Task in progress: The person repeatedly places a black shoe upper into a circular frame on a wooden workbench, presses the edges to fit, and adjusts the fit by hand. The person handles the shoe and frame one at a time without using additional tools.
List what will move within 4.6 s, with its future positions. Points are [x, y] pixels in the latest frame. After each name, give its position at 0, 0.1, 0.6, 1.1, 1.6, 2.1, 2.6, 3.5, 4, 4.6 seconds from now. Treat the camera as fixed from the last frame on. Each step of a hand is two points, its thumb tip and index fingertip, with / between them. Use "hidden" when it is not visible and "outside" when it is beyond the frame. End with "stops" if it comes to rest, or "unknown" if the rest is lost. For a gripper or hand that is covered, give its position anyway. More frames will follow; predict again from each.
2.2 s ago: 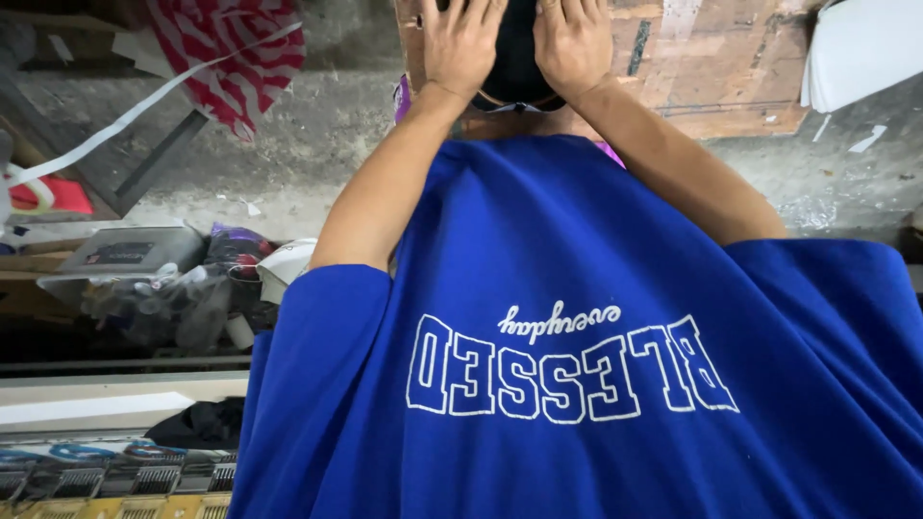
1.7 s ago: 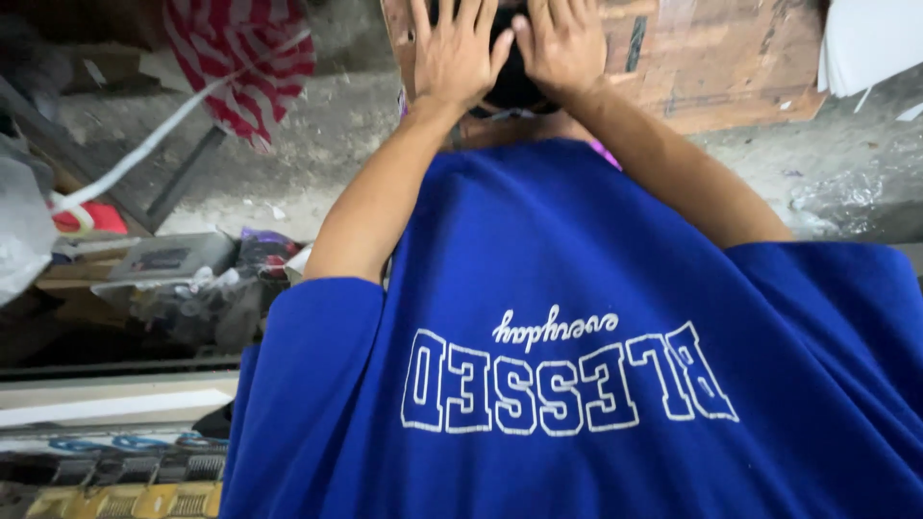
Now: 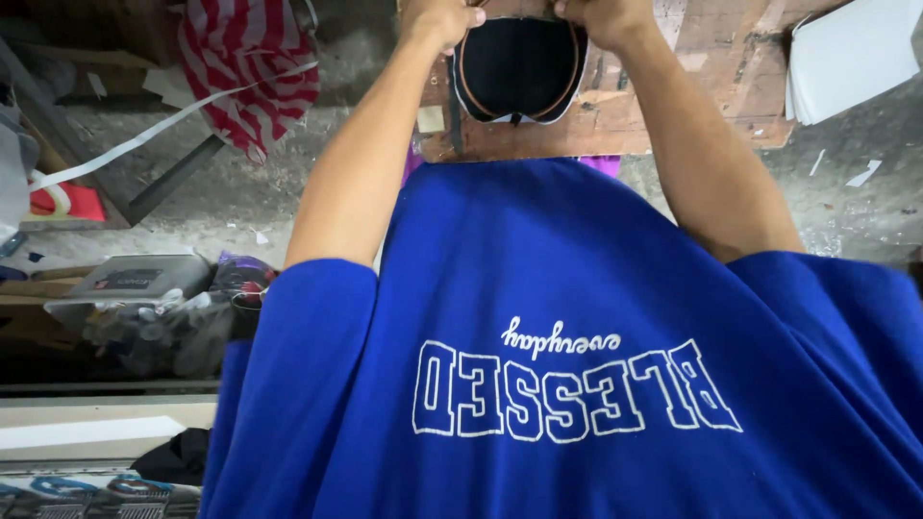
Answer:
left hand: [483, 13]/[465, 25] [483, 10]/[465, 12] [477, 84]/[459, 78] [473, 87]/[462, 66] [507, 111]/[505, 117] [474, 58]/[471, 35] [466, 58]/[481, 30] [590, 28]/[582, 16] [572, 87]/outside [569, 87]/outside

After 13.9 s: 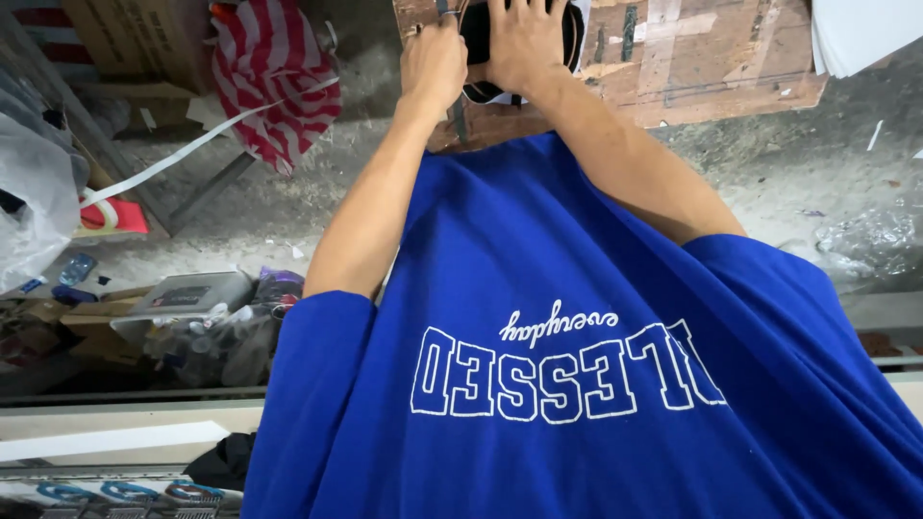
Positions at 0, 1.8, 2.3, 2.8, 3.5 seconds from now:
left hand: [458, 38]/[450, 33] [465, 78]/[458, 76] [474, 86]/[469, 93] [473, 86]/[460, 108] [505, 96]/[494, 101]

